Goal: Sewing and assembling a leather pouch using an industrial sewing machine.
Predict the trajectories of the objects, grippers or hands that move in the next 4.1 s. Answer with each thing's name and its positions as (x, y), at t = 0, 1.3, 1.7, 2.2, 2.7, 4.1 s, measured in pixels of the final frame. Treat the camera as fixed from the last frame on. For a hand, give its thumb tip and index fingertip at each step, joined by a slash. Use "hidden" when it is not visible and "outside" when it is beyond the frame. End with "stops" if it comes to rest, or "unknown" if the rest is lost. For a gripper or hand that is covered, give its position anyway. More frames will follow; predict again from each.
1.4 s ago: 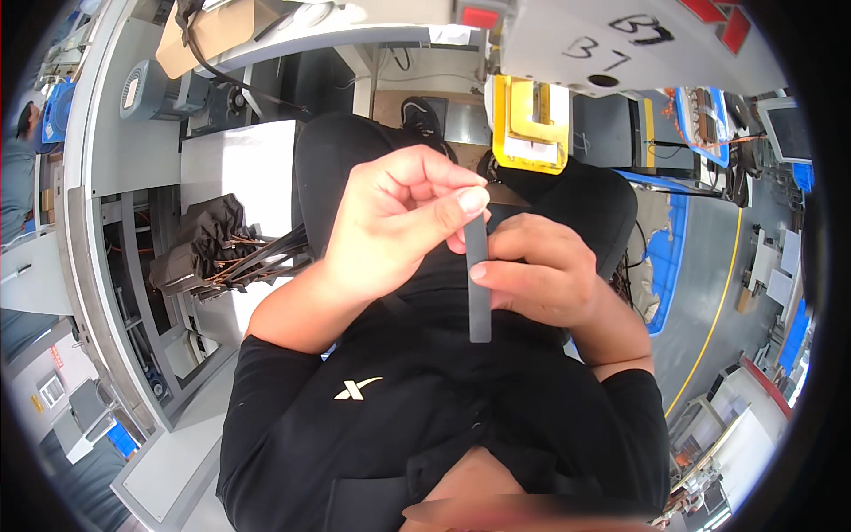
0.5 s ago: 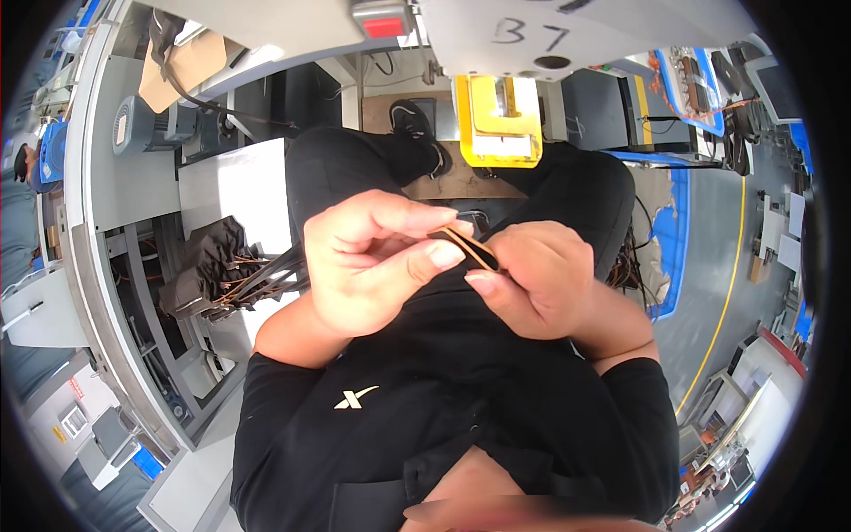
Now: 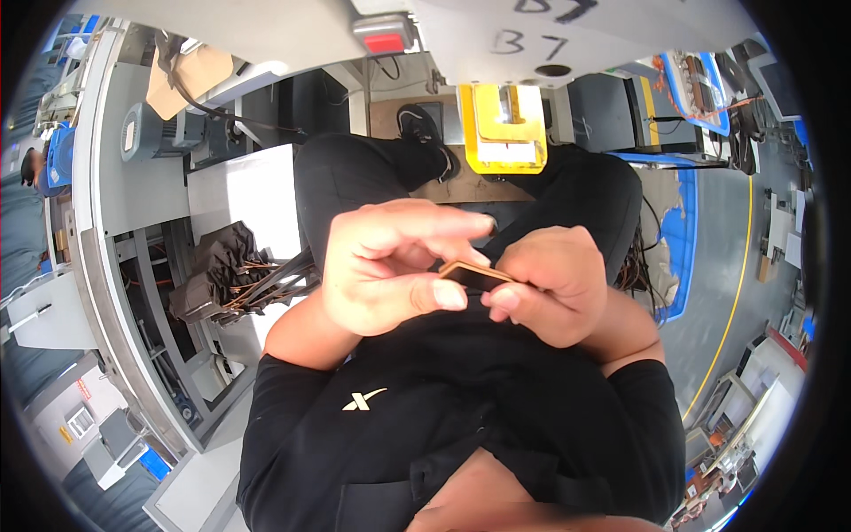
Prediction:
short dark leather strap: (475, 274) (578, 124) (495, 109) (495, 99) hidden (477, 53)
left hand: (462, 306)/(476, 227) (505, 242)/(503, 215) (455, 160)/(479, 120) (458, 166)/(501, 113) (457, 161)/(492, 98) (461, 151)/(475, 103)
right hand: (487, 298)/(501, 299) (567, 122)/(575, 111) (498, 66)/(506, 50) (503, 74)/(500, 63) (494, 73)/(489, 56) (678, 41)/(676, 44)

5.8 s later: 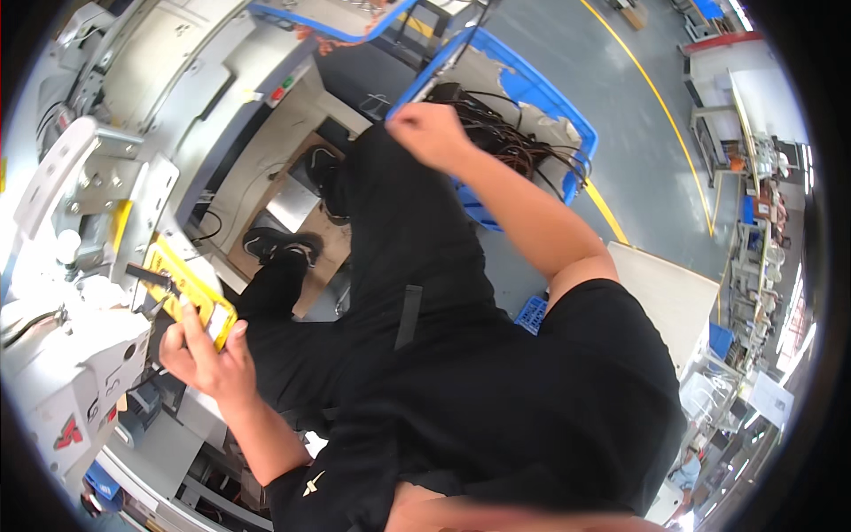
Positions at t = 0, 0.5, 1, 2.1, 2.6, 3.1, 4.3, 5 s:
short dark leather strap: (161, 281) (153, 278) (150, 282) (178, 302) stops
dark brown leather zip pouch: hidden hidden hidden (435, 127) (389, 314) (284, 365) (291, 344) (283, 348)
left hand: (242, 321)/(183, 303) (216, 332)/(166, 316) (213, 349)/(165, 331) (373, 300)/(329, 268) (355, 355)/(348, 331) (229, 393)/(259, 339) (280, 373)/(285, 303) (281, 397)/(272, 298)
right hand: (393, 127)/(394, 125) (538, 187)/(540, 187) (457, 173)/(458, 171) (664, 66)/(618, 67) (434, 36)/(411, 69) (319, 177)/(319, 178) (324, 345)/(290, 280) (326, 326)/(323, 307)

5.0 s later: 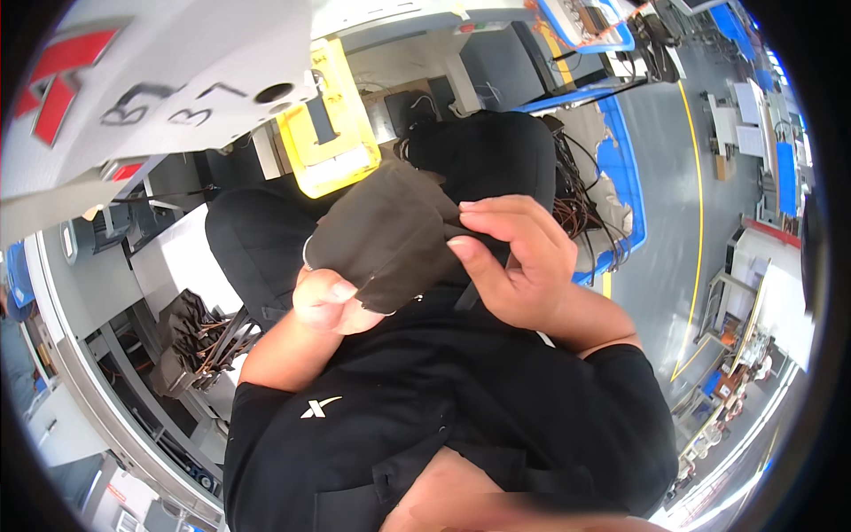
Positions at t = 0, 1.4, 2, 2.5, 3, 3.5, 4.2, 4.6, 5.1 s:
dark brown leather zip pouch: (386, 239) (406, 213) (418, 216) (419, 230) (423, 254) (406, 295) (396, 303) (393, 275) (364, 232)
left hand: (348, 292)/(397, 184) (404, 238)/(413, 188) (438, 240)/(447, 197) (429, 274)/(432, 238) (425, 297)/(435, 272) (382, 253)/(372, 258) (385, 291)/(356, 268) (351, 263)/(329, 247) (299, 179)/(292, 207)
right hand: (450, 243)/(471, 222) (539, 173)/(538, 144) (651, 90)/(629, 48) (686, 167)/(682, 140) (479, 306)/(455, 227) (425, 309)/(433, 261) (407, 304)/(420, 272) (392, 229)/(400, 210) (387, 163)/(405, 159)

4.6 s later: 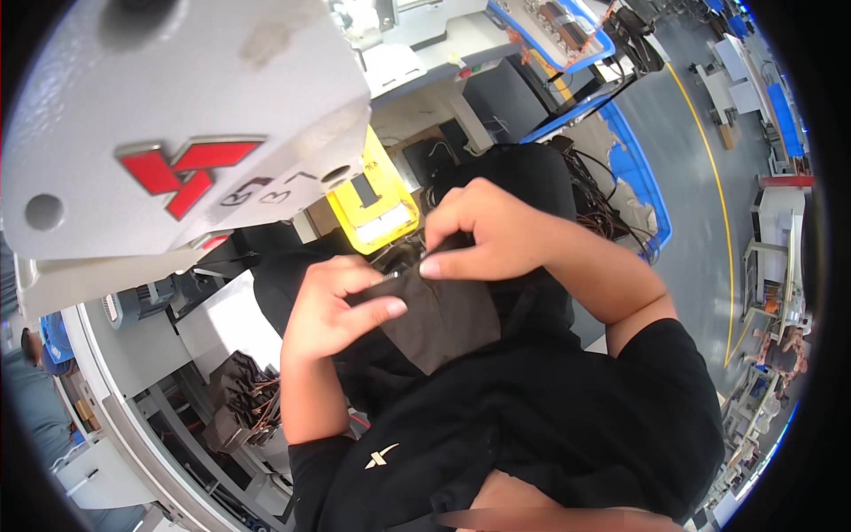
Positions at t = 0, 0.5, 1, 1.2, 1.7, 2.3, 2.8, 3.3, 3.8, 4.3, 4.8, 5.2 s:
dark brown leather zip pouch: (441, 313) (410, 279) (408, 271) (393, 252) (389, 230) (386, 234) (378, 244) (384, 255) hidden hidden hidden hidden
left hand: (402, 308)/(380, 296) (345, 240)/(340, 265) (341, 234)/(337, 252) (304, 208)/(318, 206) (299, 209)/(300, 193) (293, 190)/(285, 175) (283, 205)/(274, 193) (270, 224)/(279, 228) (256, 253)/(261, 249) (258, 262)/(259, 249) (267, 267)/(263, 246) (298, 237)/(286, 221)
right hand: (435, 272)/(439, 254) (421, 215)/(435, 209) (414, 211)/(420, 205) (400, 185)/(413, 184) (384, 156)/(395, 161) (376, 159)/(399, 170) (371, 162)/(383, 176) (369, 172)/(380, 183) (371, 185)/(389, 190) (374, 183)/(392, 186) (372, 179)/(396, 179) (374, 168)/(391, 169)

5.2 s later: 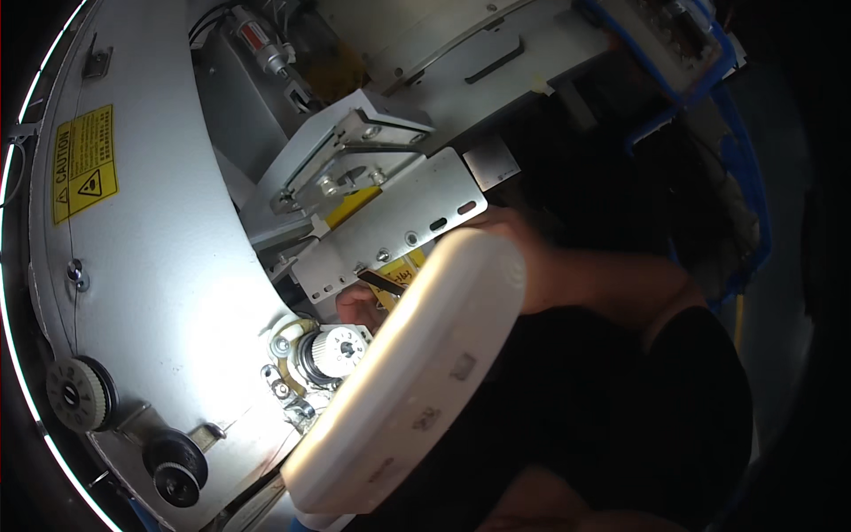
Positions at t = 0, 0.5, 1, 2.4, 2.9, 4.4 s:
dark brown leather zip pouch: hidden (459, 308) (464, 330) (501, 301) (449, 405) (393, 304)
left hand: (379, 328)/(370, 294) (449, 369)/(436, 322) (452, 373)/(432, 309) (485, 345)/(489, 307) (422, 421)/(419, 405) (401, 313)/(388, 315)
right hand: (444, 282)/(463, 275) (477, 347)/(506, 338) (443, 299)/(461, 287) (528, 270)/(507, 269) (547, 486)/(523, 373) (464, 325)/(444, 326)

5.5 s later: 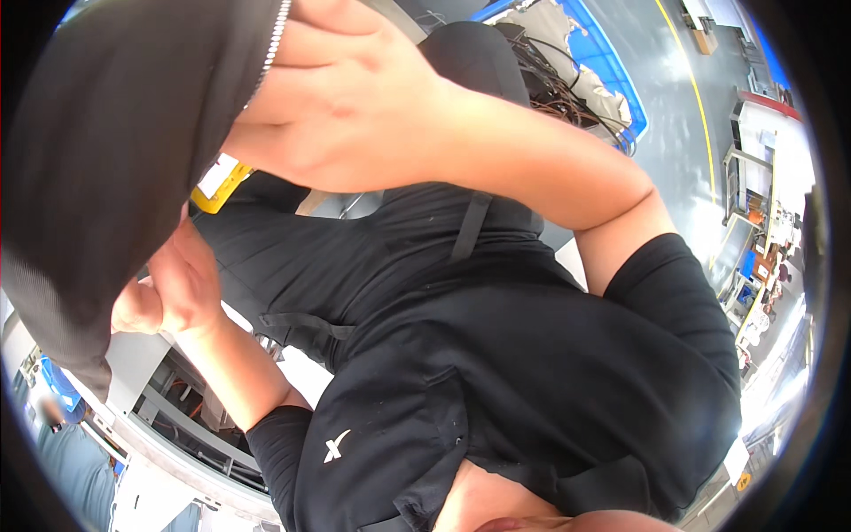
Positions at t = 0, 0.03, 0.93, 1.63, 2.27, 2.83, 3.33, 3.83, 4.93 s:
dark brown leather zip pouch: (126, 153) (127, 156) (128, 162) (285, 171) (284, 158) (258, 160) (256, 159) (270, 140) (253, 164)
left hand: (162, 196)/(149, 202) (166, 195)/(151, 201) (177, 191)/(162, 197) (264, 250)/(244, 235) (212, 154)/(224, 131) (302, 224)/(245, 221) (280, 230)/(251, 231) (291, 216)/(268, 192) (185, 163)/(185, 147)
right hand: (248, 134)/(231, 124) (251, 132)/(235, 123) (260, 126)/(222, 112) (444, 295)/(455, 179) (301, 254)/(256, 228) (295, 180)/(333, 141) (318, 187)/(310, 167) (210, 66)/(247, 70) (188, 62)/(170, 50)

